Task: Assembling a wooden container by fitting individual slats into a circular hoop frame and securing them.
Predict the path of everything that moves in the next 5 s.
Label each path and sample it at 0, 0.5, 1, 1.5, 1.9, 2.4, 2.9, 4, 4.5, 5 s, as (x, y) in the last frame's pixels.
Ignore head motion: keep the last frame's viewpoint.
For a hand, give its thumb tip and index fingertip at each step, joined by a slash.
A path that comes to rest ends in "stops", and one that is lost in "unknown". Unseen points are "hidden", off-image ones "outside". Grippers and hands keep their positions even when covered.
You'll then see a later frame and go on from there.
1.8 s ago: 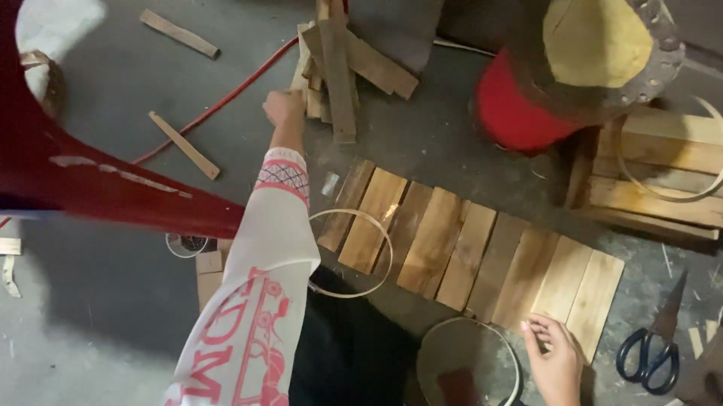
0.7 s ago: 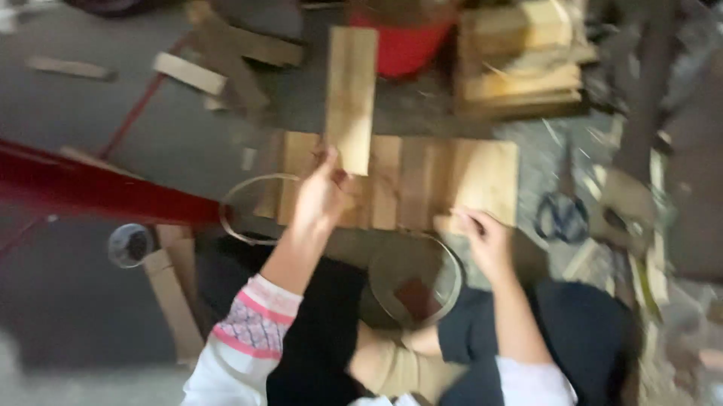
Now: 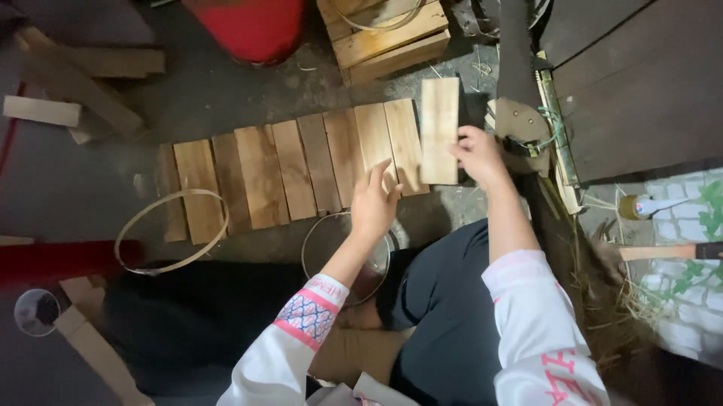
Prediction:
pale wooden slat: (439, 130) (434, 143) (431, 146) (434, 144) (431, 144) (448, 139) (450, 139) (459, 129) (458, 120) (466, 124)
taped row of wooden slats: (294, 169) (294, 169) (294, 169) (294, 169) (294, 169) (313, 168) (315, 164) (332, 154) (330, 146) (338, 150)
bamboo hoop: (172, 231) (172, 231) (172, 231) (172, 231) (172, 231) (172, 231) (172, 231) (172, 231) (182, 219) (239, 157)
left hand: (401, 186)/(389, 160) (426, 205)/(430, 174) (431, 211)/(432, 170) (402, 225)/(397, 189) (398, 187)/(376, 151) (403, 190)/(382, 151) (406, 187)/(388, 148) (282, 217)/(266, 172) (206, 245)/(166, 202) (232, 197)/(234, 186)
right hand: (449, 147)/(453, 135) (451, 150)/(451, 139) (450, 143)/(449, 131) (448, 133)/(454, 134) (434, 137)/(443, 139) (449, 131)/(463, 122) (455, 131)/(464, 120) (467, 125)/(471, 113) (470, 118)/(470, 104) (479, 123)/(478, 111)

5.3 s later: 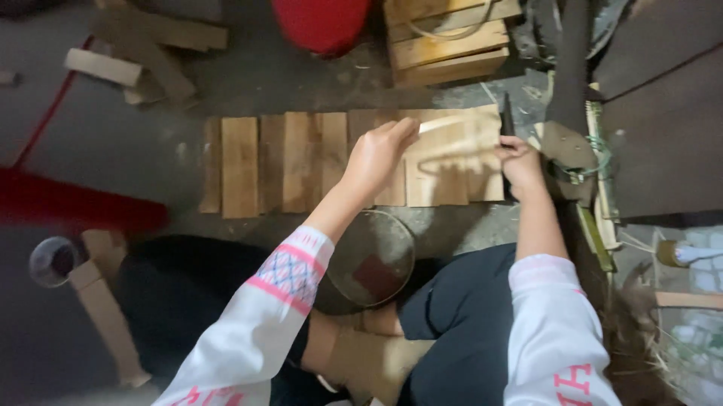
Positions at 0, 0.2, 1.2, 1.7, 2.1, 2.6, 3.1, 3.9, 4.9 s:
pale wooden slat: (483, 155) (478, 158) (480, 158) (474, 152) (466, 145) (447, 138) (440, 136) (394, 130) (364, 128)
taped row of wooden slats: (348, 160) (345, 159) (354, 165) (352, 165) (347, 161) (330, 157) (323, 157) (309, 157) (293, 157)
bamboo hoop: (454, 133) (463, 121) (449, 104) (428, 107) (413, 106) (393, 108) (387, 108) (355, 107) (340, 109)
left hand: (417, 139)/(416, 136) (427, 122)/(428, 115) (405, 108)/(411, 98) (376, 113)/(376, 116) (363, 118)/(366, 111) (349, 126)/(341, 106) (342, 131)/(337, 115) (305, 98)/(306, 109) (294, 97)/(298, 116)
right hand: (499, 148)/(503, 138) (488, 149)/(492, 140) (482, 139)/(489, 127) (475, 138)/(482, 120) (465, 130)/(472, 111) (450, 119)/(451, 104) (447, 118)/(441, 100) (391, 114)/(388, 89) (355, 110)/(355, 85)

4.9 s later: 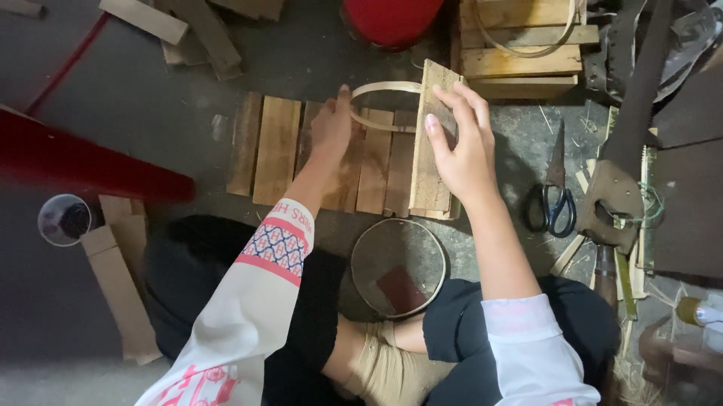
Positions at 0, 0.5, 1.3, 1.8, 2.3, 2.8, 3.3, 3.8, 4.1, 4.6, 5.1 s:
pale wooden slat: (433, 138) (419, 135) (405, 131) (410, 133) (411, 134) (412, 135) (412, 136) (413, 134) (419, 131) stops
bamboo hoop: (398, 107) (388, 107) (377, 105) (379, 107) (378, 109) (378, 111) (377, 111) (378, 110) stops
bamboo hoop: (398, 267) (398, 267) (398, 267) (343, 231) (343, 201) (359, 170) (361, 213) (377, 180) (389, 183) (395, 184) (395, 185)
left hand: (353, 86)/(345, 104) (338, 88)/(336, 103) (366, 228)/(348, 186) (300, 224)/(310, 195) (300, 176)/(316, 162) (325, 170)/(340, 157) (341, 172)/(341, 157) (340, 150)/(335, 123) (356, 147)/(348, 121) (362, 144)/(355, 136) (359, 166)/(359, 159)
right hand: (428, 117)/(434, 89) (409, 116)/(413, 81) (403, 114)/(405, 81) (407, 116)/(410, 82) (407, 117)/(411, 82) (405, 117)/(409, 84) (405, 117)/(408, 84) (408, 116)/(410, 82) (411, 112)/(413, 81) stops

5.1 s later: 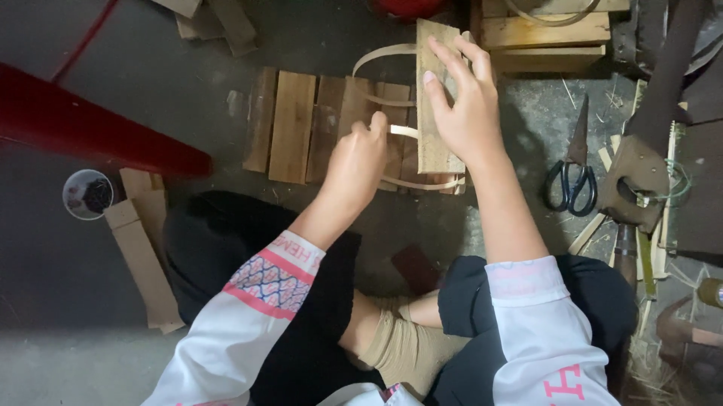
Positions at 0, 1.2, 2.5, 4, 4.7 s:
pale wooden slat: (438, 99) (438, 101) (407, 92) (393, 99) (369, 94)
taped row of wooden slats: (364, 129) (362, 130) (364, 121) (366, 117) (358, 111)
bamboo hoop: (399, 74) (396, 77) (373, 71) hidden hidden
bamboo hoop: (410, 157) (407, 157) (391, 151) (378, 153) (356, 151)
left hand: (372, 138)/(373, 131) (373, 145)/(374, 138) (361, 98)/(350, 90) (389, 71)/(383, 77) (363, 65)/(354, 73)
right hand: (430, 79)/(432, 45) (430, 78)/(429, 44) (397, 70)/(401, 41) (386, 89)/(390, 46) (364, 94)/(379, 39)

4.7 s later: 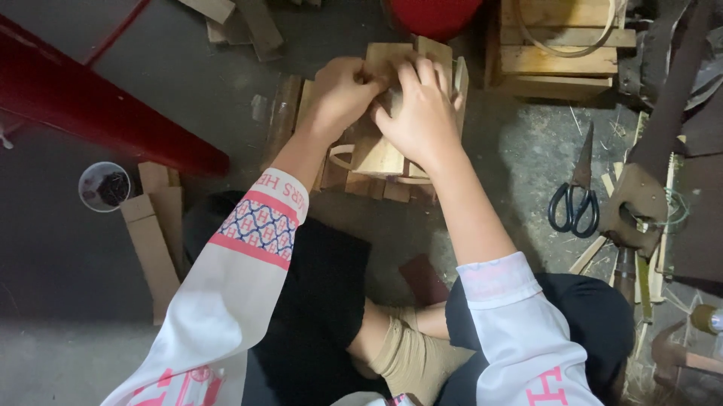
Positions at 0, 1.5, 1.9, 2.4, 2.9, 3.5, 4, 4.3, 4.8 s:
pale wooden slat: (384, 111) (339, 108) (341, 107) (344, 106) (336, 101) (336, 100) (330, 98) (331, 98) (337, 101)
taped row of wooden slats: (373, 126) (360, 117) (361, 116) (363, 117) (367, 109) (379, 109) (375, 109) stops
bamboo hoop: (371, 165) (355, 169) (356, 169) (358, 169) hidden hidden hidden hidden hidden
left hand: (380, 84)/(371, 91) (334, 85)/(329, 83) (330, 84)/(328, 86) (333, 83)/(331, 84) (324, 81)/(320, 82) (324, 71)/(318, 79) (321, 79)/(318, 81) stops
right hand: (380, 110)/(397, 61) (347, 130)/(344, 77) (347, 130)/(350, 77) (349, 124)/(351, 78) (391, 204)/(385, 203) (367, 166)/(363, 170) (398, 210)/(392, 203) (382, 196)/(368, 192) (379, 175)/(375, 174)

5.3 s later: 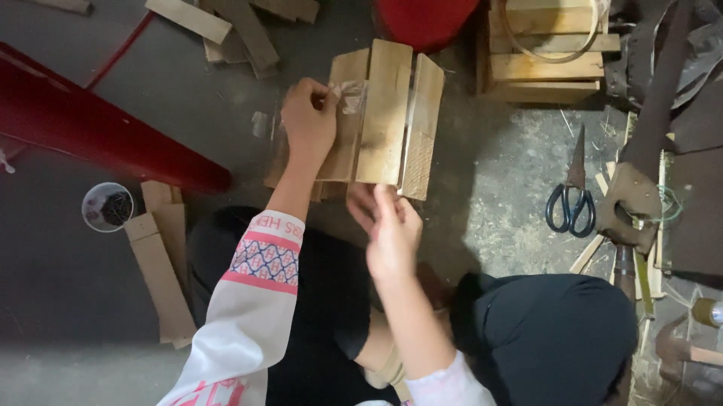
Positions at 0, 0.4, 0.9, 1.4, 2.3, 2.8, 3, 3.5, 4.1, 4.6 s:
taped row of wooden slats: (371, 122) (365, 125) (364, 125) (364, 127) (366, 118) (364, 116) (364, 117) (350, 119) (359, 122) (356, 118)
bamboo hoop: hidden hidden hidden hidden (327, 170) (320, 163) (322, 163) (323, 161) (313, 157) (309, 160)
left hand: (331, 95)/(328, 97) (338, 94)/(330, 95) (337, 95)/(331, 99) (339, 95)/(331, 99) (340, 87)/(335, 91) (341, 86)/(336, 89) (331, 86)/(333, 88) (304, 84)/(291, 91) (263, 114)/(264, 124) (268, 92)/(275, 111)
right hand: (380, 183)/(379, 189) (423, 34)/(423, 17) (394, 44)/(397, 43) (396, 48)/(398, 48) (331, 169)/(335, 164) (328, 181)/(340, 166) (337, 143)/(345, 100) (341, 135)/(351, 89) (333, 143)/(341, 99) (334, 144)/(339, 98)

